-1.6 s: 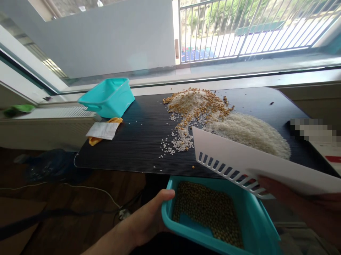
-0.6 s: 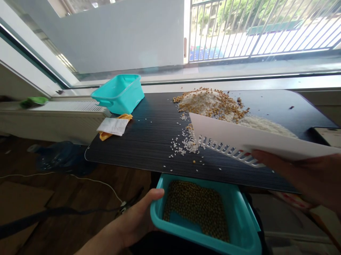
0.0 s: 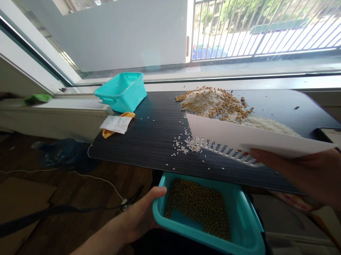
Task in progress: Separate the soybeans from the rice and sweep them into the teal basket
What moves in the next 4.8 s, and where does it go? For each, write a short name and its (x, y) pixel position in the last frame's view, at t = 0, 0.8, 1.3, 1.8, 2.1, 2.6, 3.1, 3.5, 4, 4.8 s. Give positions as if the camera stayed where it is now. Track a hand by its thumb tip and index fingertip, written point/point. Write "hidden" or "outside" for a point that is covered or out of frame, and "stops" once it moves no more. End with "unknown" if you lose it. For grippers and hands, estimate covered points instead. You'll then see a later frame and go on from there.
white slotted plastic scraper: (251, 142) (246, 149) (263, 146) (279, 144) (287, 142) (279, 144) (272, 145) (263, 154) (254, 176) (252, 149)
teal basket with soybeans: (207, 212) (206, 212) (204, 214) (223, 217) (226, 217) (226, 218) (227, 220) (220, 218) (212, 214) (216, 214)
left hand: (166, 186)/(182, 193) (166, 186)/(181, 193) (164, 187)/(180, 194) (177, 191)/(196, 201) (184, 194)/(206, 205) (180, 192)/(199, 203) (181, 192)/(197, 202) (177, 189)/(193, 199) (169, 188)/(186, 195) (176, 186)/(191, 193)
right hand: (249, 152)/(255, 151) (246, 158)/(249, 154) unknown

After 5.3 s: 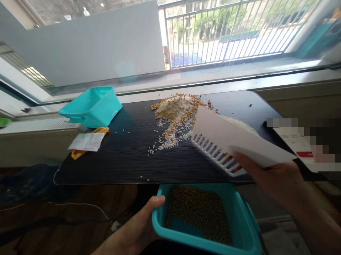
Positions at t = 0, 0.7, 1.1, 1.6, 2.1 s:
white slotted plastic scraper: (235, 142) (239, 130) (194, 112) (194, 129) (205, 132)
teal basket with soybeans: (205, 218) (202, 214) (190, 208) (190, 211) (193, 214)
left hand: (163, 195)/(181, 202) (161, 194)/(180, 201) (149, 197)/(168, 204) (151, 196)/(169, 202) (152, 199)/(170, 205)
right hand: (235, 153)/(238, 157) (233, 141)/(242, 150) (195, 120)/(200, 119) (197, 135)/(198, 132) (208, 140)/(207, 134)

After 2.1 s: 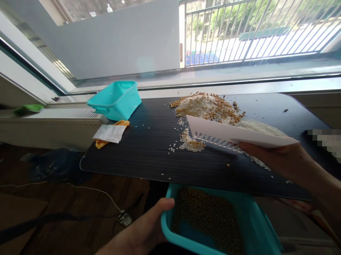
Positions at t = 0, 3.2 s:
white slotted plastic scraper: (234, 136) (240, 148)
teal basket with soybeans: (216, 222) (200, 219)
left hand: (172, 198)/(189, 207) (160, 194)/(176, 199)
right hand: (239, 145)/(235, 139) (247, 162)/(246, 155)

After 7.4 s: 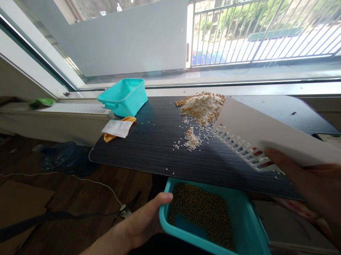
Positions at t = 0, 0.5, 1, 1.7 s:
white slotted plastic scraper: (215, 138) (213, 121) (214, 117) (211, 126)
teal basket with soybeans: (212, 217) (206, 212) (205, 212) (197, 210)
left hand: (172, 192)/(187, 199) (167, 192)/(184, 203) (165, 190)/(180, 198) (160, 188)/(175, 196)

